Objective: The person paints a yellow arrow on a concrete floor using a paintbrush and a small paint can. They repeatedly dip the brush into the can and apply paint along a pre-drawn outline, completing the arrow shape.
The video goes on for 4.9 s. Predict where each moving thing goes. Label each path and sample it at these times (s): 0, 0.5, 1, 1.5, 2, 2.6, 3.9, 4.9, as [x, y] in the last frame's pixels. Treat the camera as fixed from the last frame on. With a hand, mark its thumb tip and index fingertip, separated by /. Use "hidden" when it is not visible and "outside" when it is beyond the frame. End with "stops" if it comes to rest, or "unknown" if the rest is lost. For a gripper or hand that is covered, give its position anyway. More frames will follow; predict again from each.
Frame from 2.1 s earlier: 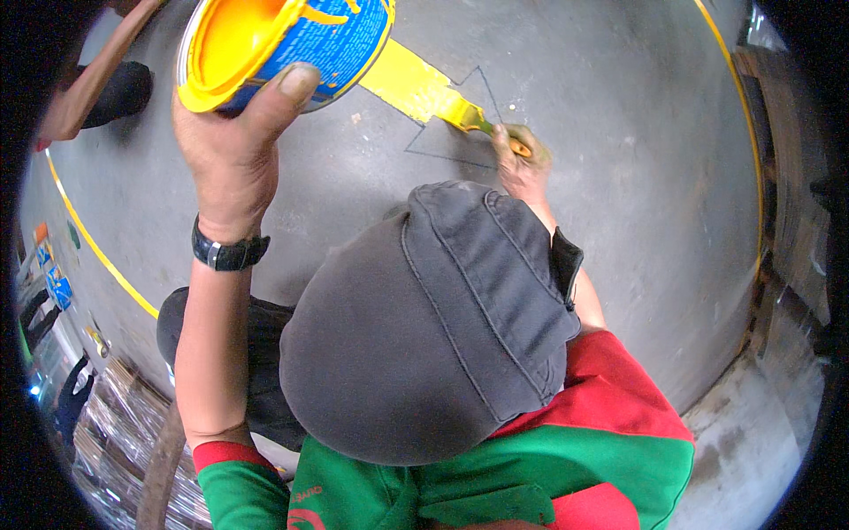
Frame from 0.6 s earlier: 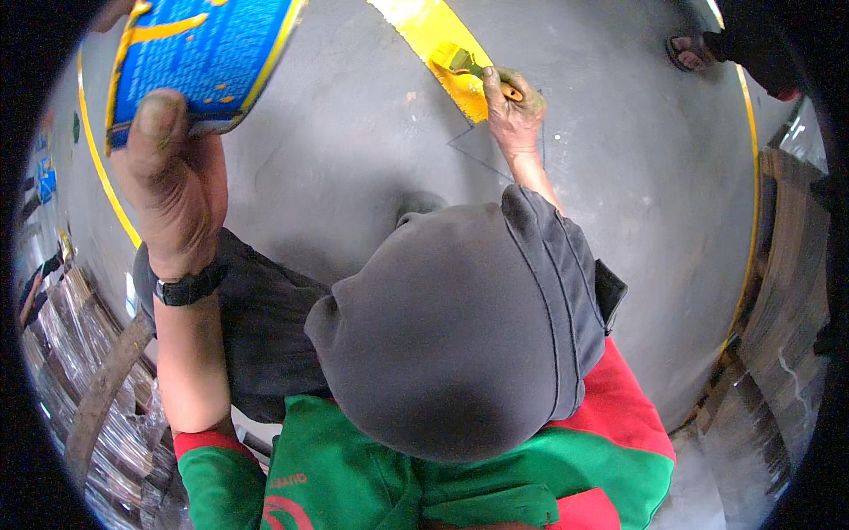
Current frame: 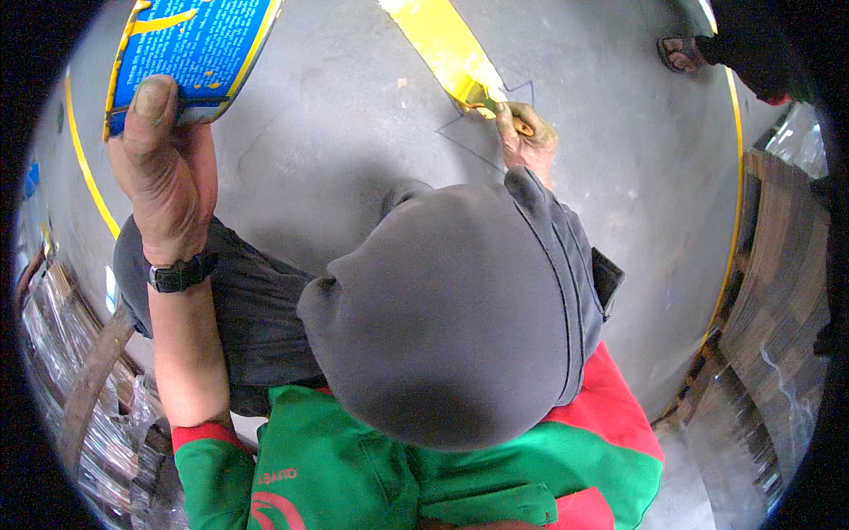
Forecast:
blue can of yellow paint: [190, 56] [197, 79] [202, 22] [196, 27] [208, 18] [204, 17] [187, 34] [194, 8]
paintbrush with green and yellow handle: [496, 111] [480, 95] [490, 111] [479, 108] [490, 109] [491, 114] [492, 112] [521, 108]
left hand: [141, 88]/[153, 45] [155, 117]/[158, 67] [155, 68]/[162, 34] [150, 75]/[158, 40] [154, 75]/[160, 33] [152, 73]/[162, 33] [142, 82]/[145, 44] [136, 51]/[156, 20]
right hand: [499, 107]/[503, 107] [481, 95]/[485, 94] [489, 112]/[492, 112] [479, 107]/[483, 109] [489, 113]/[494, 113] [490, 117]/[495, 117] [502, 116]/[502, 121] [532, 113]/[531, 116]

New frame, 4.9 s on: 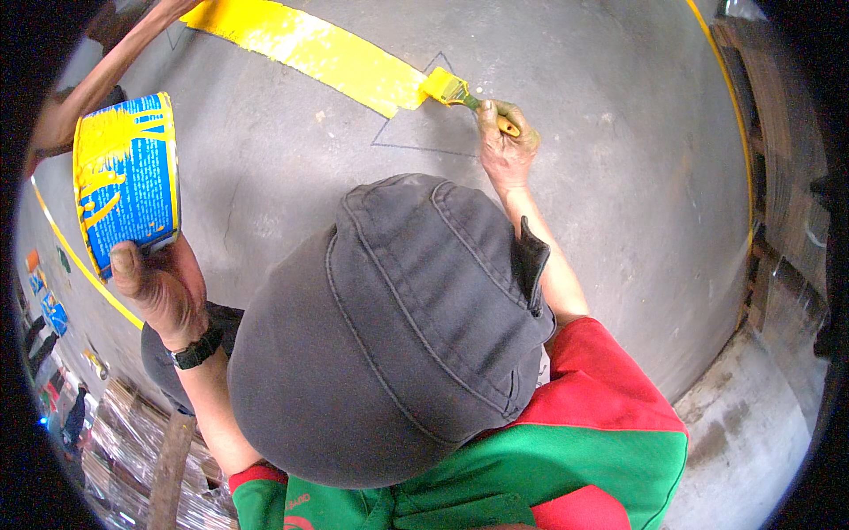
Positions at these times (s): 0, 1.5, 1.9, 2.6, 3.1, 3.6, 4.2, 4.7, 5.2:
blue can of yellow paint: [127, 178] [130, 195] stops
left hand: [106, 251]/[102, 198] [120, 266]/[108, 211] [120, 267]/[109, 215] [122, 268]/[110, 216] [124, 269]/[109, 215] [123, 268]/[108, 212] [121, 263]/[106, 208] stops

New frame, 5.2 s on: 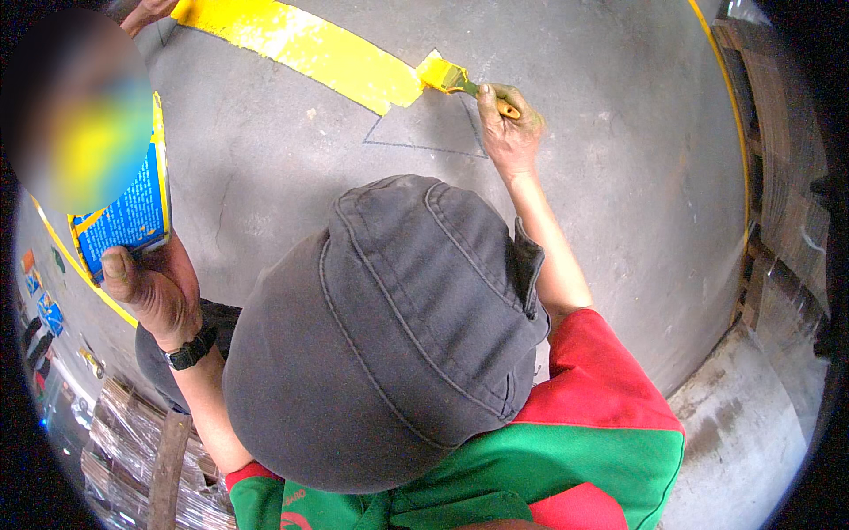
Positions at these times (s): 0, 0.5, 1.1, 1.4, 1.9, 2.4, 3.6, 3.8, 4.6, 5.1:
blue can of yellow paint: [117, 183] [116, 181] [110, 181] [109, 175] [95, 182] hidden [209, 15] [223, 43] [301, 61] [287, 57]
paintbrush with green and yellow handle: [471, 87] [481, 121] [478, 118] [476, 119] [468, 110] [467, 130] [475, 130] [482, 133] [473, 131] [473, 132]
right hand: [482, 90]/[486, 92] [492, 122]/[493, 123] [486, 122]/[490, 121] [486, 122]/[489, 121] [472, 119]/[475, 117] [466, 141]/[476, 130] [478, 139]/[481, 137] [485, 144]/[489, 141] [475, 137]/[478, 135] [476, 138]/[477, 137]

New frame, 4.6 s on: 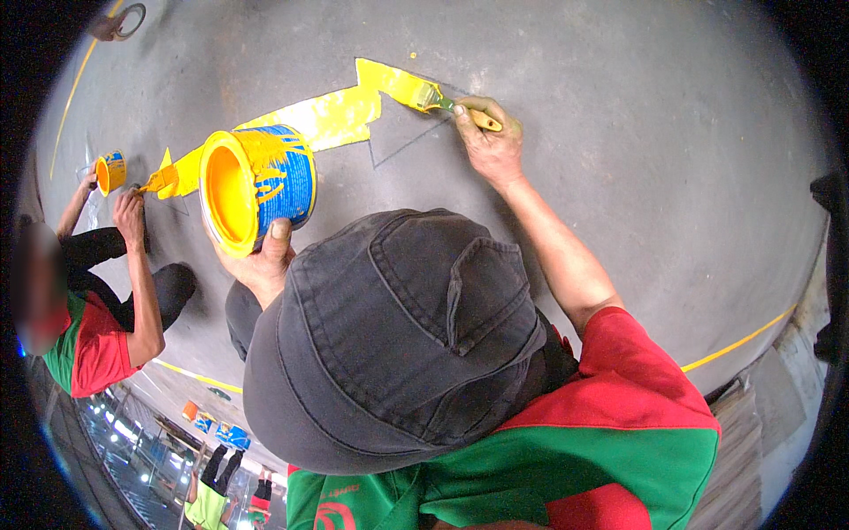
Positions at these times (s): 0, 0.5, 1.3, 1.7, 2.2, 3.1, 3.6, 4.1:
blue can of yellow paint: [259, 185] [253, 185] [243, 184] [237, 184] [240, 192] [235, 195] [229, 201] [222, 212]
paintbrush with green and yellow handle: [451, 106] [453, 106] [457, 109] [459, 111] [426, 98] [422, 100] [440, 103] [442, 97]
left hand: [281, 214]/[214, 189] [274, 211]/[217, 186] [260, 212]/[213, 184] [250, 215]/[203, 189] [261, 223]/[207, 196] [255, 222]/[207, 202] [252, 228]/[203, 205] [249, 229]/[204, 210]
right hand: [455, 110]/[459, 105] [458, 110]/[462, 106] [462, 111]/[465, 108] [464, 111]/[468, 108] [431, 99]/[436, 94] [423, 100]/[428, 92] [442, 97]/[450, 95] [443, 93]/[451, 91]

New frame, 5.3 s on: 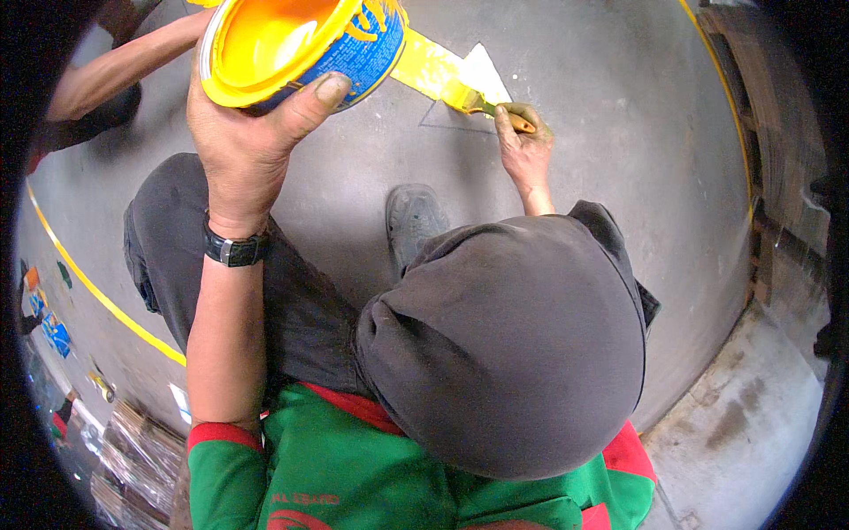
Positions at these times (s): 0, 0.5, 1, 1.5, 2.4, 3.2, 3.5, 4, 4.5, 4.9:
blue can of yellow paint: [302, 50] [301, 58] [376, 27] [460, 54] [413, 20] [284, 53] [272, 58] [254, 65] [269, 41] [274, 34]
paintbrush with green and yellow handle: [490, 109] [494, 110] [569, 102] [531, 77] [512, 118] [501, 104] [511, 116] [502, 114] stops
left hand: [313, 83]/[267, 20] [322, 78]/[270, 14] [427, 64]/outside [460, 97]/outside [474, 50]/outside [333, 79]/outside [312, 66]/outside [335, 54]/outside [355, 21]/outside [366, 14]/outside
right hand: [498, 110]/[501, 109] [501, 109]/[505, 110] [581, 107]/[583, 107] [529, 74]/[533, 68] [517, 119]/[519, 116] [509, 108]/[512, 104] [521, 120]/[524, 120] [513, 118]/[517, 116] [509, 123]/[511, 120] [508, 126]/[513, 123]

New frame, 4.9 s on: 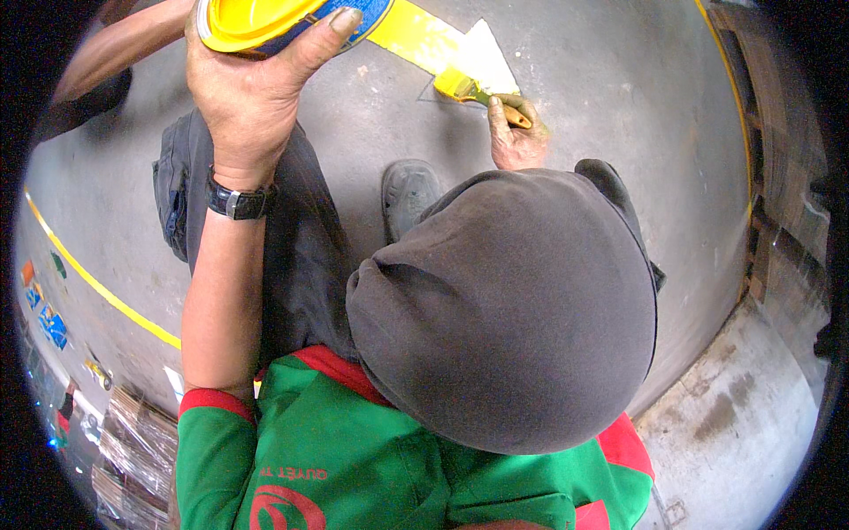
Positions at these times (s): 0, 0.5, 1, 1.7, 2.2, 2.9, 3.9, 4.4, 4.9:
blue can of yellow paint: [292, 21] [285, 14] [281, 25] [298, 8] [293, 15] [295, 13] outside [291, 10] [272, 31]
left hand: [362, 8]/outside outside [353, 4]/outside outside [384, 3]/outside outside outside outside [357, 4]/outside

